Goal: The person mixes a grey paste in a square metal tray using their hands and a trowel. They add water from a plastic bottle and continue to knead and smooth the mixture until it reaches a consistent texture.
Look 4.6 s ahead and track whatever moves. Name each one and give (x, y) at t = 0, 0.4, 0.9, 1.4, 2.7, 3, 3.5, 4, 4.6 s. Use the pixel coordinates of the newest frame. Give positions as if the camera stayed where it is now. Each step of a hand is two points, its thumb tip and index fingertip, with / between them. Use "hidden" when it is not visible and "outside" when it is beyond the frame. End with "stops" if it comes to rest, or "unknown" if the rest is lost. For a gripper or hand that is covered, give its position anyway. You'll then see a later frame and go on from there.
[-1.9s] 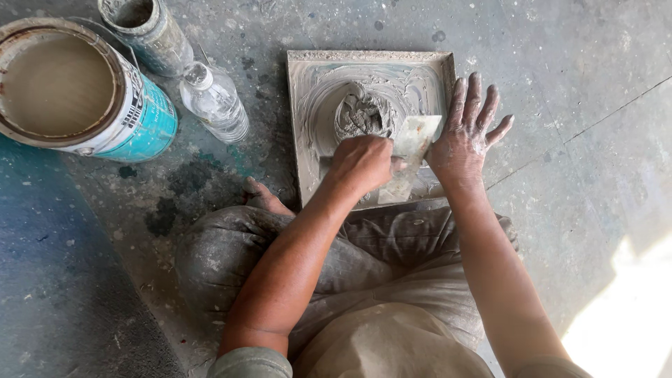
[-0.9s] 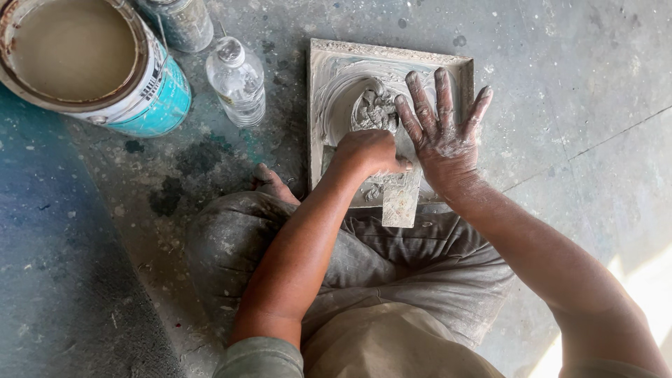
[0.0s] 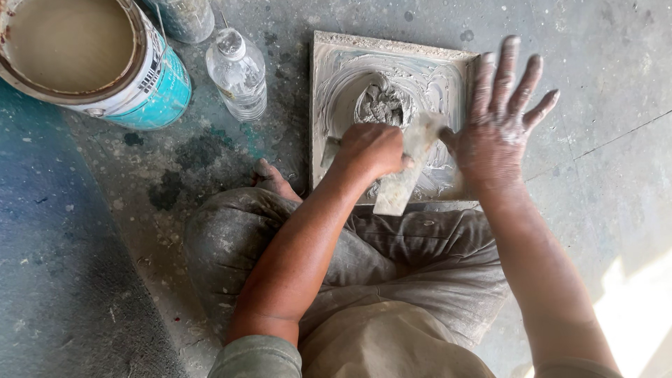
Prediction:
flat metal scraper blades (trowel): (410, 165) (427, 171) (421, 157) (424, 160) (424, 164) (422, 162) (423, 172) (426, 171) (416, 149)
left hand: (405, 165)/(383, 160) (416, 171)/(396, 165) (402, 157)/(389, 155) (406, 158)/(391, 155) (397, 168)/(387, 166) (396, 164)/(383, 159) (414, 175)/(395, 170) (409, 172)/(397, 169) (400, 156)/(384, 158)
right hand: (437, 134)/(495, 58) (447, 127)/(525, 69) (442, 134)/(524, 83) (455, 129)/(500, 97) (453, 124)/(496, 103) (454, 122)/(510, 87) (482, 123)/(518, 77) (450, 118)/(535, 79) (447, 119)/(531, 87)

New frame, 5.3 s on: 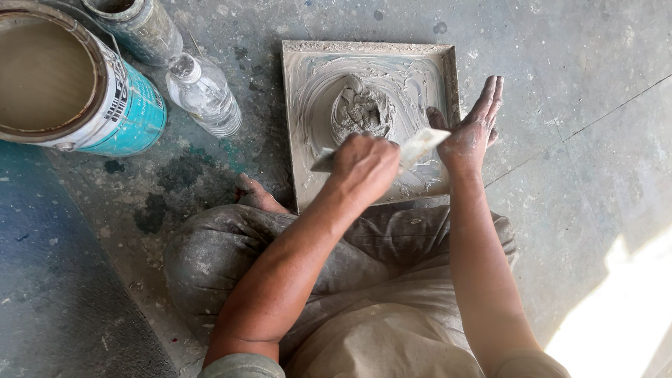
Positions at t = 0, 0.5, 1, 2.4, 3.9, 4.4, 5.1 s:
flat metal scraper blades (trowel): (407, 155) (396, 143) (413, 161) (412, 152) (445, 194) (442, 205) (431, 191)
left hand: (383, 159)/(372, 160) (379, 149)/(365, 152) (392, 165)/(383, 164) (388, 149)/(387, 144) (422, 184)/(426, 182) (423, 196)/(426, 191) (407, 183)/(405, 181)
right hand: (426, 111)/(498, 76) (432, 116)/(483, 90) (458, 112)/(463, 102) (477, 143)/(437, 132) (521, 188)/(419, 179) (475, 193)/(392, 205) (490, 196)/(407, 222)

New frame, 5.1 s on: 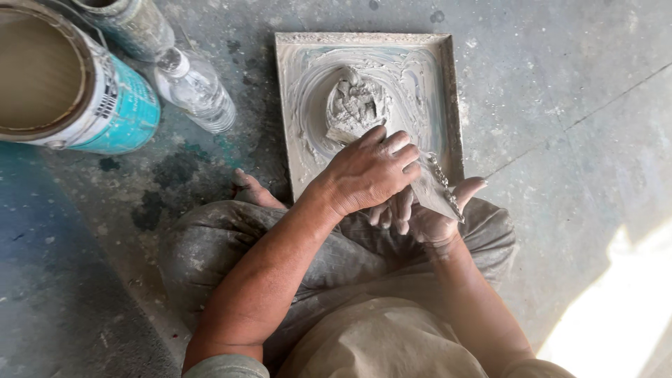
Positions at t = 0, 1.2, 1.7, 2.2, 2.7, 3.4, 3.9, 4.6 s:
flat metal scraper blades (trowel): (428, 183) (438, 123) (442, 133) stops
clear plastic bottle: (196, 91) (196, 91) (196, 91) (206, 90) (172, 94) (314, 124) (320, 125) (306, 128)
left hand: (404, 175)/(402, 173) (361, 147)/(349, 143) (214, 130)/(152, 74) (243, 123)/(206, 68) (220, 134)/(170, 83) (288, 160)/(302, 93) (286, 158)/(303, 98) (269, 155)/(286, 97)
right hand: (489, 187)/(405, 214) (448, 154)/(458, 128) (353, 116)/(356, 88) (248, 94)/(233, 74) (236, 108)/(250, 103) (384, 97)/(382, 98) (376, 100)/(375, 102) (360, 100)/(359, 101)

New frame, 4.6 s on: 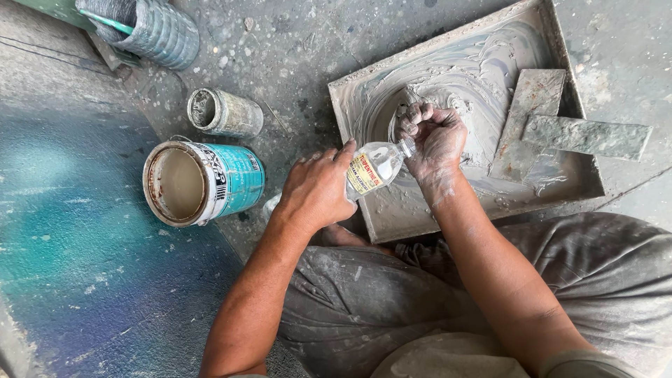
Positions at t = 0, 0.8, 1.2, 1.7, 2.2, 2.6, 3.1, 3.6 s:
clear plastic bottle: (359, 174) (277, 126) stops
left hand: (341, 197)/(347, 139) (306, 142)/(265, 110) (363, 168)/(369, 152) (498, 90)/(477, 49) (466, 109)/(460, 85) (446, 120)/(438, 107) (457, 119)/(429, 102) (485, 132)/(485, 104)
right hand: (433, 112)/(430, 115) (467, 95)/(464, 98) (492, 82)/(488, 84) (491, 30)/(445, 39) (462, 162)/(467, 133) (414, 156)/(413, 146) (390, 106)/(405, 69) (416, 68)/(414, 64)

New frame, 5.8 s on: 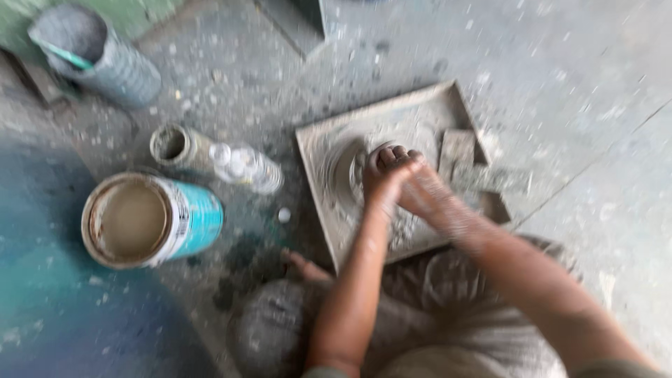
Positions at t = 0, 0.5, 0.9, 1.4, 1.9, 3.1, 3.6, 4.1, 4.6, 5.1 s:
left hand: (423, 165)/(397, 152) (466, 179)/(440, 153) (383, 143)/(430, 145) (389, 147)/(433, 148) (408, 156)/(425, 154) (443, 192)/(416, 164) (486, 198)/(448, 145) (370, 155)/(389, 155) (358, 165)/(407, 164) (381, 186)/(422, 180)
right hand: (406, 186)/(396, 174) (388, 116)/(395, 107) (418, 199)/(416, 193) (422, 174)/(423, 179) (423, 160)/(423, 158) (440, 177)/(435, 133) (412, 200)/(392, 174) (405, 257)/(386, 244) (396, 212)/(399, 209) (397, 204)/(401, 190)

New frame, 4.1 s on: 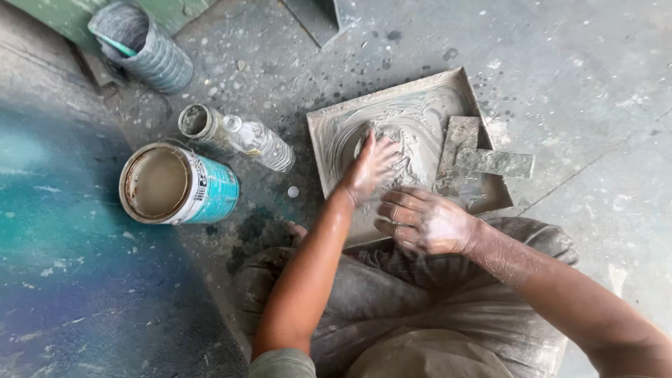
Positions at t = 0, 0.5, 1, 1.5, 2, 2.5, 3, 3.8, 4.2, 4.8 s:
small white bottle cap: (293, 192) (293, 192) (293, 192) (293, 192) (293, 192) hidden hidden (230, 117) (236, 127) hidden
left hand: (374, 136)/(397, 141) (361, 144)/(413, 148) (380, 162)/(423, 161) (399, 156)/(395, 145) (422, 172)/(420, 152) (332, 172)/(326, 169) (305, 188)/(296, 187) (235, 118)/(218, 107) (246, 133)/(228, 113) (248, 121)/(244, 117)
right hand: (401, 232)/(382, 218) (397, 191)/(399, 188) (400, 186)/(405, 172) (376, 193)/(369, 170) (410, 152)/(410, 140) (402, 162)/(412, 136) (401, 164)/(406, 148) (337, 171)/(332, 143) (256, 158)/(251, 109) (263, 162)/(265, 116)

